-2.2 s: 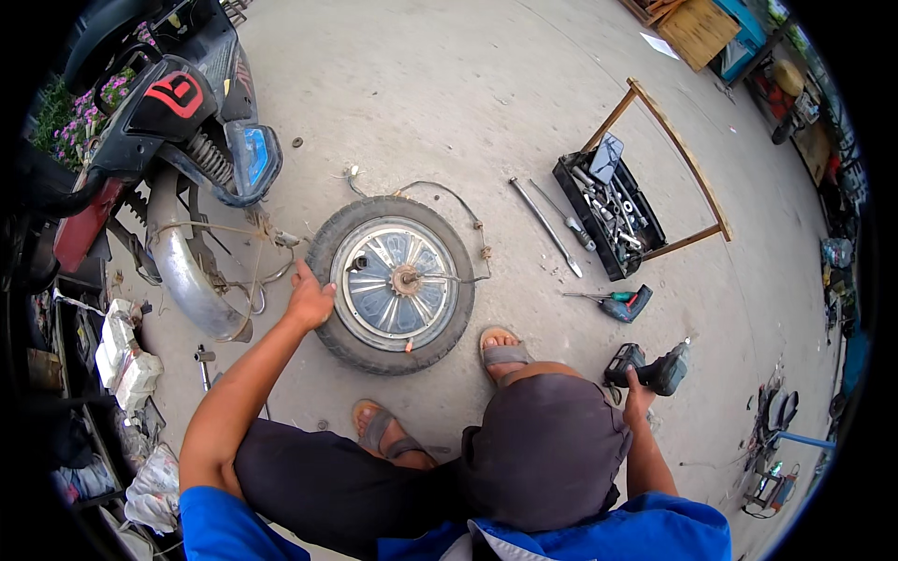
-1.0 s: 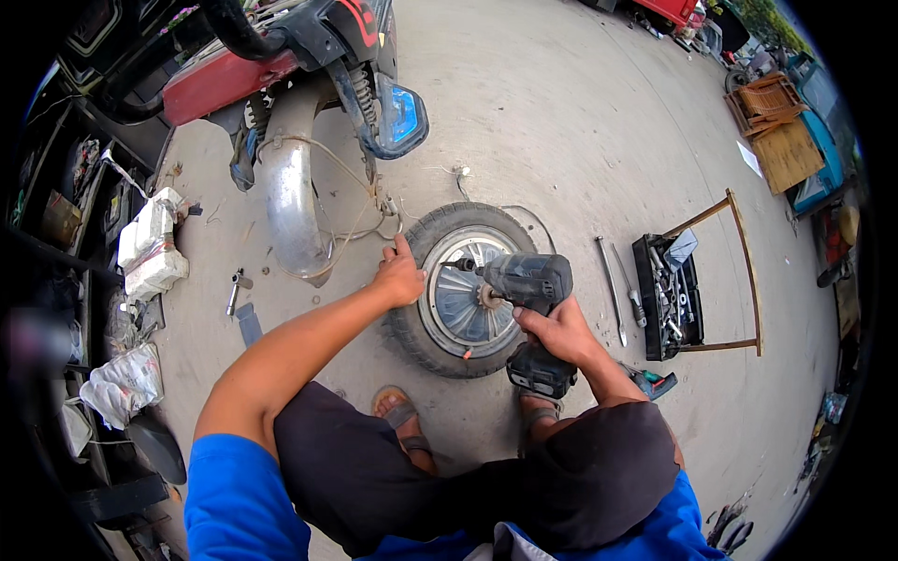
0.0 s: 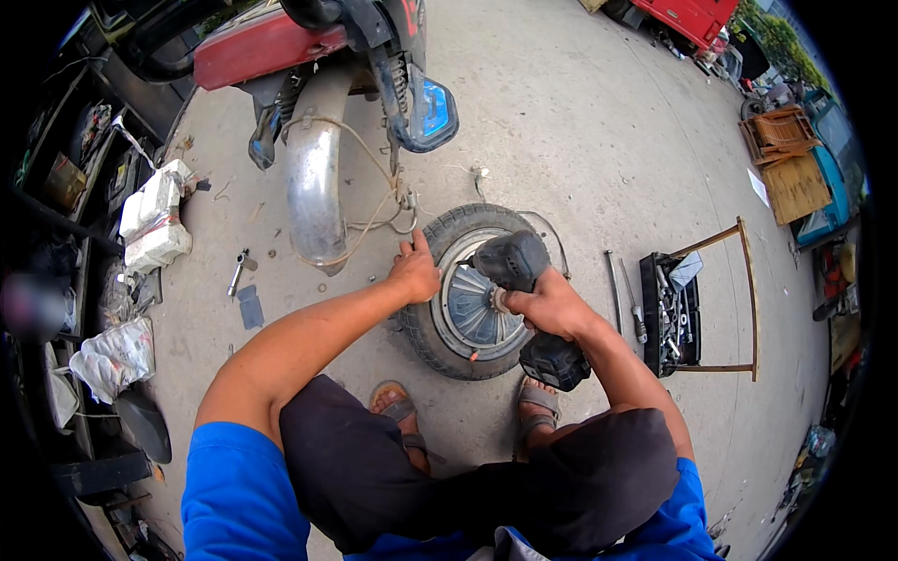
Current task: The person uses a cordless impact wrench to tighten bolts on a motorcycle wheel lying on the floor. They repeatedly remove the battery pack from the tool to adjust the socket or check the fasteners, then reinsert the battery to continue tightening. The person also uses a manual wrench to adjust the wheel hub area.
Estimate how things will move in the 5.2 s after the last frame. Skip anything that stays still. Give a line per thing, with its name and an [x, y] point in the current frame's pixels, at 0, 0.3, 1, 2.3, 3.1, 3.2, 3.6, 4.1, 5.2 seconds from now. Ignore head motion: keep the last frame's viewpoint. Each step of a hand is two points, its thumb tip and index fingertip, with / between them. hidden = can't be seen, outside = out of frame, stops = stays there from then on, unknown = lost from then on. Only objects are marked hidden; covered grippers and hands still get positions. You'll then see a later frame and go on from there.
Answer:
cordless impact wrench: [519, 271] [515, 274] [519, 274] [522, 271] [530, 266] [531, 265] [530, 260] [528, 262] [554, 275]
right hand: [505, 298]/[519, 308] [502, 301]/[521, 306] [503, 301]/[512, 308] [506, 299]/[505, 284] [511, 295]/[508, 290] [512, 294]/[509, 291] [512, 293]/[511, 295] [512, 292]/[512, 297] [538, 301]/[533, 287]

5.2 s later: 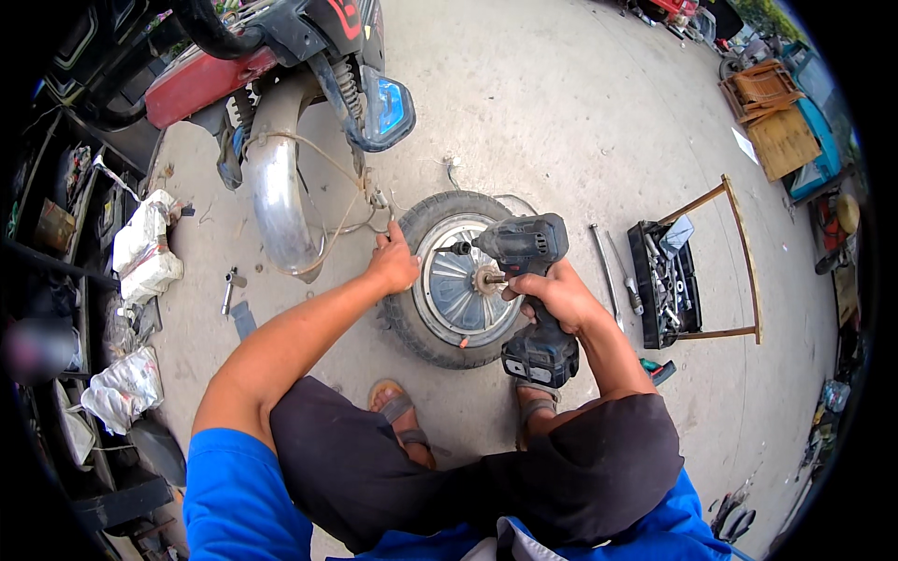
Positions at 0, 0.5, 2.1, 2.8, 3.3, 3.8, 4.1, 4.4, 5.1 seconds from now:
cordless impact wrench: [529, 255] [627, 247] [660, 288] [661, 290] [641, 302] [606, 311] [608, 314] [614, 311] [608, 307]
black battery pack with white label: [539, 362] [547, 341] [564, 348] [572, 345] [562, 365] [553, 372] stops
black tape strap: hidden [569, 340] [607, 312] [610, 309] [598, 323] hidden hidden hidden hidden
left hand: [416, 261]/[385, 221] [426, 241]/[421, 210] [547, 314]/[546, 298] [540, 312]/[548, 302] [559, 337]/[550, 324] [565, 336]/[584, 319] [559, 329]/[574, 314] [556, 327]/[556, 320] [547, 327]/[533, 316]
right hand: [514, 283]/[509, 270] [614, 257]/[588, 246] [630, 296]/[621, 272] [623, 311]/[618, 283] [604, 329]/[597, 307] [567, 349]/[561, 326] [568, 349]/[565, 324] [576, 346]/[571, 321] [572, 338]/[567, 321]

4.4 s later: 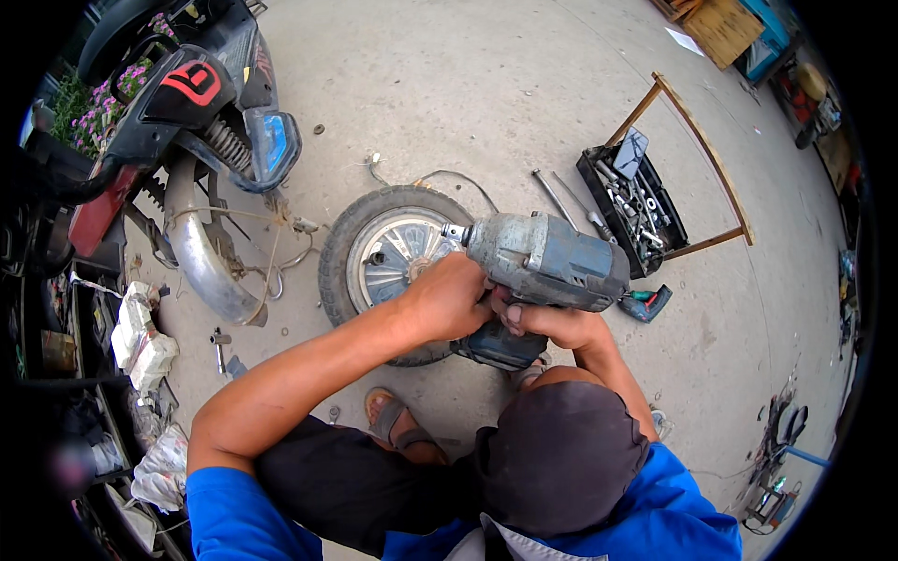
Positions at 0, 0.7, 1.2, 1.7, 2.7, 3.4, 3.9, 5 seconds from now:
cordless impact wrench: [544, 266] [540, 263] [621, 233] [624, 237] [614, 235] [639, 234] [643, 222] [718, 245]
black battery pack with white label: [495, 349] [497, 342] [493, 300] [494, 293] [488, 331] [513, 305] [526, 300] [475, 293]
black tape strap: hidden hidden [494, 277] [487, 260] [467, 263] [478, 352] stops
left hand: [493, 299]/[492, 292] [483, 302]/[467, 295] [480, 312]/[447, 275] [472, 286]/[461, 265] [437, 272]/[449, 265] [497, 253]/[512, 233] [530, 219]/[518, 230] [476, 248]/[470, 225]
right hand: [509, 318]/[498, 291] [506, 309]/[497, 292] [596, 244]/[579, 218] [589, 250]/[577, 220] [594, 266]/[565, 233] [623, 247]/[604, 220] [629, 228]/[611, 205] [691, 265]/[671, 231]

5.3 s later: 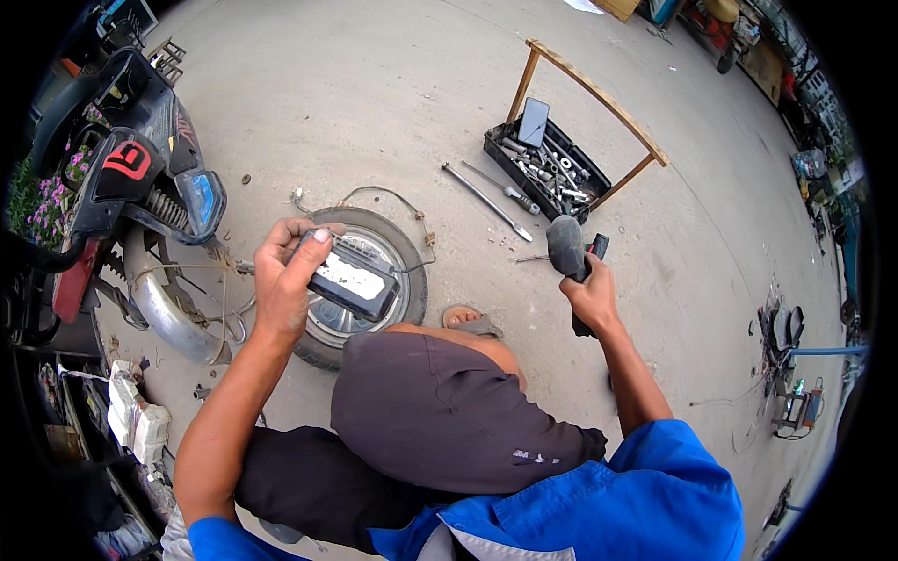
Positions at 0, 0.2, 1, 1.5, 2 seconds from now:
cordless impact wrench: [571, 255] [562, 309] [587, 329] hidden hidden
black battery pack with white label: [349, 279] [317, 274] [242, 291] [323, 340] [344, 312]
left hand: [321, 235]/[322, 231] [287, 230]/[293, 228] [184, 263]/[214, 252] [301, 297]/[315, 292] [351, 293]/[350, 286]
right hand: [567, 282]/[573, 264] [565, 331]/[579, 311] [585, 341]/[595, 334] [431, 258]/[443, 230] [465, 276]/[472, 265]

